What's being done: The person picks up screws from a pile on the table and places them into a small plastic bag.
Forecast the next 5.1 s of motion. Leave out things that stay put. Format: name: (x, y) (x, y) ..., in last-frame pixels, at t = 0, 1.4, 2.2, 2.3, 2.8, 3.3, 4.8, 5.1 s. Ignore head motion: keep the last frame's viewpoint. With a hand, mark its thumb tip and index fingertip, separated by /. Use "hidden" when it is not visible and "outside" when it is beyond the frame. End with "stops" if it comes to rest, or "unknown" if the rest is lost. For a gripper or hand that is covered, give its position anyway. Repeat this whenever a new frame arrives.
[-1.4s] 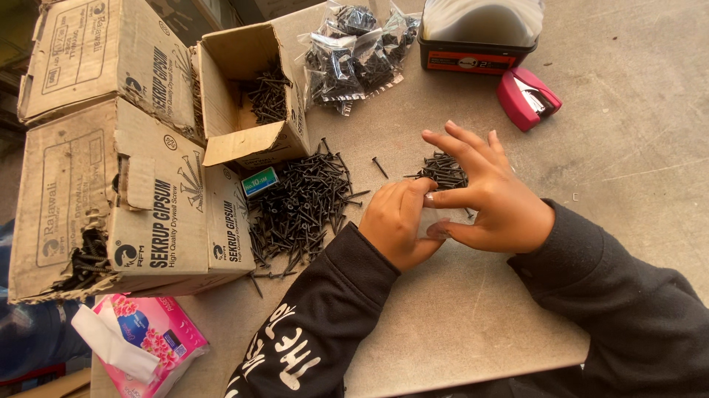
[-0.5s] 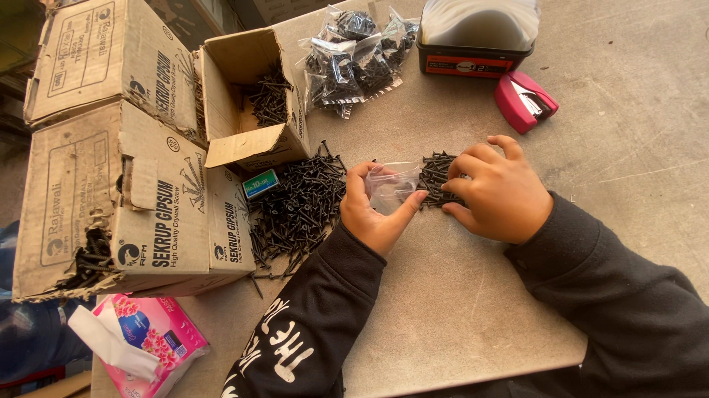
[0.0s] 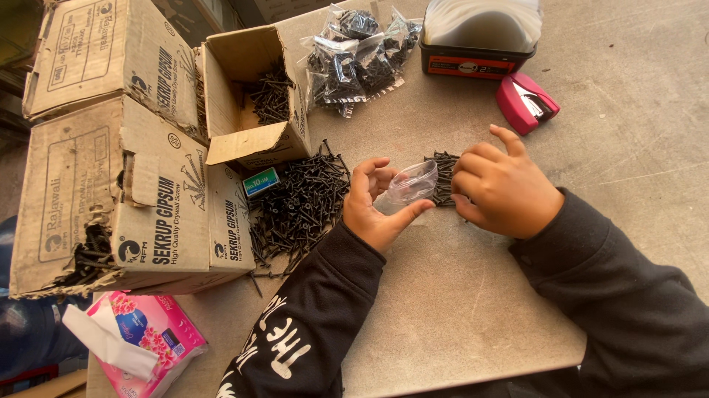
small clear plastic bag: (408, 186) (412, 186) (411, 189) (411, 189) (408, 191) (379, 183) (398, 183) (403, 191)
black drywall screw: hidden (458, 151) (399, 183) hidden hidden hidden hidden hidden
black drywall screws: hidden hidden hidden hidden hidden (406, 200) (399, 161) (405, 175)
left hand: (429, 205)/(385, 163) (423, 194)/(412, 175) (420, 194)/(408, 176) (418, 194)/(407, 176) (420, 197)/(408, 176) (385, 179)/(385, 168) (387, 189)/(395, 185) (393, 193)/(402, 191)
right hand: (453, 194)/(464, 189) (456, 166)/(455, 157) (415, 189)/(415, 185) (416, 186)/(417, 187) (422, 182)/(425, 179) (414, 207)/(423, 199) (413, 167)/(413, 164) (415, 181)/(422, 175)

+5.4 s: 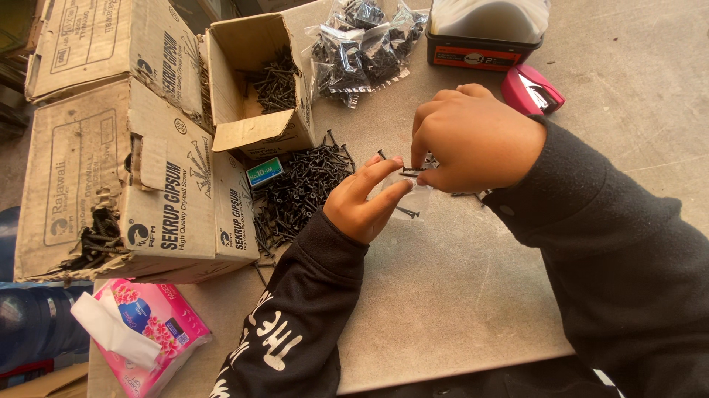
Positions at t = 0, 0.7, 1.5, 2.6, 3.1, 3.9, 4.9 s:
small clear plastic bag: (411, 186) (377, 173) (414, 185) (415, 189) (420, 189) (406, 169) (417, 179)
left hand: (398, 182)/(411, 184) (372, 171)/(372, 166) (400, 187)/(407, 182) (413, 189)/(422, 188) (418, 196)/(422, 195) (391, 173)/(394, 170) (409, 176)/(412, 175)
right hand: (421, 178)/(423, 172) (394, 121)/(398, 122) (434, 182)/(442, 178) (420, 172)/(429, 168) (429, 178)/(422, 169) (447, 183)/(454, 179) (456, 154)/(465, 149)

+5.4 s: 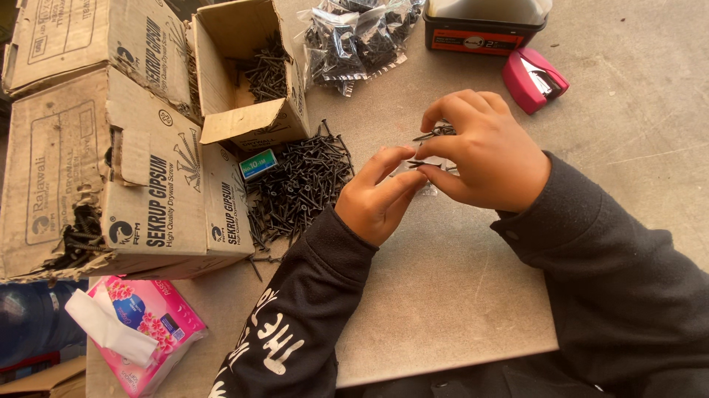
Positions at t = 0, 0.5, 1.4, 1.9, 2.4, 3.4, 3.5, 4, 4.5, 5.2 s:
small clear plastic bag: (422, 179) (417, 174) (421, 180) (429, 187) (427, 177) (424, 176) (424, 179) (422, 179) (425, 186) (439, 197)
black drywall screw: hidden (457, 169) (438, 132) (421, 174) hidden hidden hidden hidden hidden hidden
black drywall screws: (466, 187) (466, 187) (466, 187) (466, 187) (466, 187) (468, 186) (468, 191) (427, 162) (427, 173) (440, 184)
left hand: (419, 182)/(424, 173) (411, 177)/(414, 176) (416, 186)/(419, 179) (425, 191)/(430, 183) (429, 199)/(413, 144) (425, 186)/(406, 192) (414, 184)/(418, 174) (420, 187)/(422, 173) (431, 194)/(429, 170) (429, 187)/(423, 192)
right hand: (419, 168)/(422, 155) (461, 177)/(462, 165) (445, 139)/(448, 133) (427, 183)/(430, 173) (442, 161)/(429, 163) (473, 203)/(466, 183) (474, 201)/(475, 192) (433, 153)/(439, 142) (436, 177)/(438, 178) (456, 186)/(439, 168)

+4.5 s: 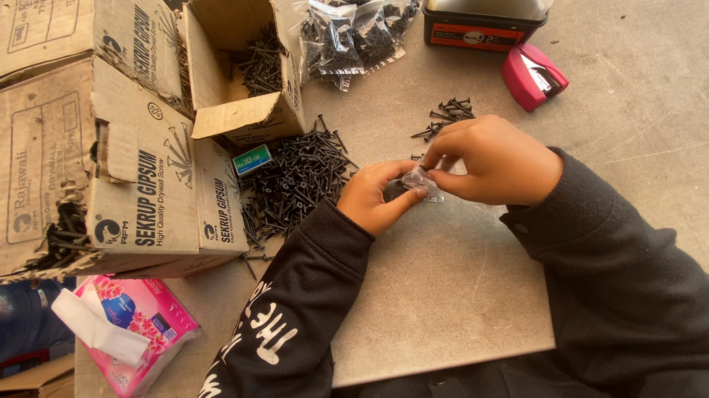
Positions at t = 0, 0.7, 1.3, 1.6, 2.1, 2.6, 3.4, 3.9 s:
small clear plastic bag: (422, 184) (436, 195) (426, 195) (422, 195) (418, 158) (395, 156) (415, 151) (417, 163)
black drywall screws: (424, 170) (437, 181) hidden hidden hidden hidden hidden hidden
left hand: (427, 192)/(426, 167) (426, 184)/(420, 189) (436, 199)/(430, 200) (416, 179)/(412, 179) (403, 159)/(402, 160) (379, 161)/(374, 165) (399, 168)/(407, 156) (409, 164)/(416, 157)
right hand: (433, 174)/(435, 175) (453, 183)/(436, 165) (455, 171)/(455, 181) (450, 171)/(452, 186) (436, 154)/(430, 159) (425, 147)/(422, 137) (440, 110)/(449, 109) (416, 156)/(412, 141)

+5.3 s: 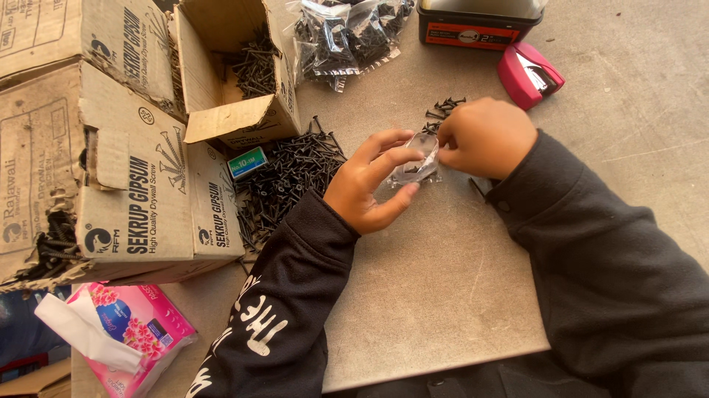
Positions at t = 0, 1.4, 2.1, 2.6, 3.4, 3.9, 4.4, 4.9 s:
small clear plastic bag: (414, 161) (418, 168) (417, 162) (418, 164) (421, 179) (423, 188) (423, 186) (430, 175)
black drywall screw: hidden hidden (455, 156) (420, 133) hidden hidden hidden hidden
left hand: (417, 185)/(423, 155) (410, 169)/(417, 167) (402, 169)/(405, 166) (409, 170)/(412, 164) (420, 180)/(425, 175) (420, 181)/(423, 183) (421, 177)/(421, 176) (419, 172)/(415, 171)
right hand: (438, 150)/(444, 149) (434, 151)/(434, 152) (465, 160)/(469, 155) (426, 133)/(429, 129) (427, 174)/(417, 176) (427, 186)/(422, 181) (423, 180)/(420, 170) (468, 200)/(486, 169)

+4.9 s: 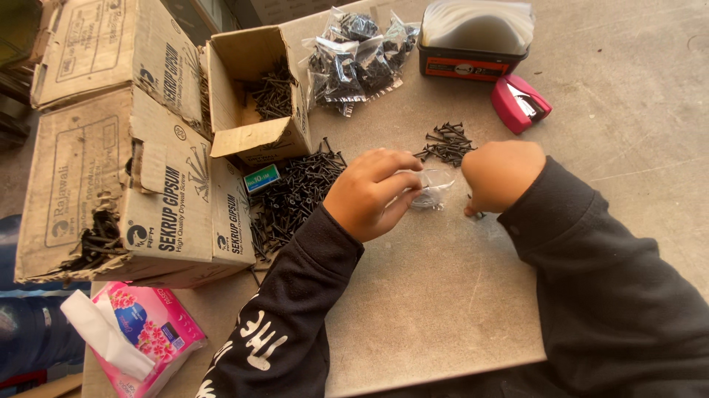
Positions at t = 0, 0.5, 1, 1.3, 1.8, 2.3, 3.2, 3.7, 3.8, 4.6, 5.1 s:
black drywall screw: hidden (494, 192) (420, 170) hidden hidden hidden hidden hidden hidden hidden hidden
black drywall screw: hidden hidden hidden hidden hidden hidden (473, 178) (475, 171) (467, 162) (431, 174) hidden
right hand: (466, 216)/(482, 187) (516, 184)/(504, 191) (428, 175)/(426, 168) (431, 191)/(425, 185) (432, 194)/(428, 190) (443, 166)/(438, 164) (477, 167)/(488, 164) (476, 159)/(481, 157) (484, 160)/(481, 162) (440, 182)/(438, 171) (440, 196)/(434, 199)

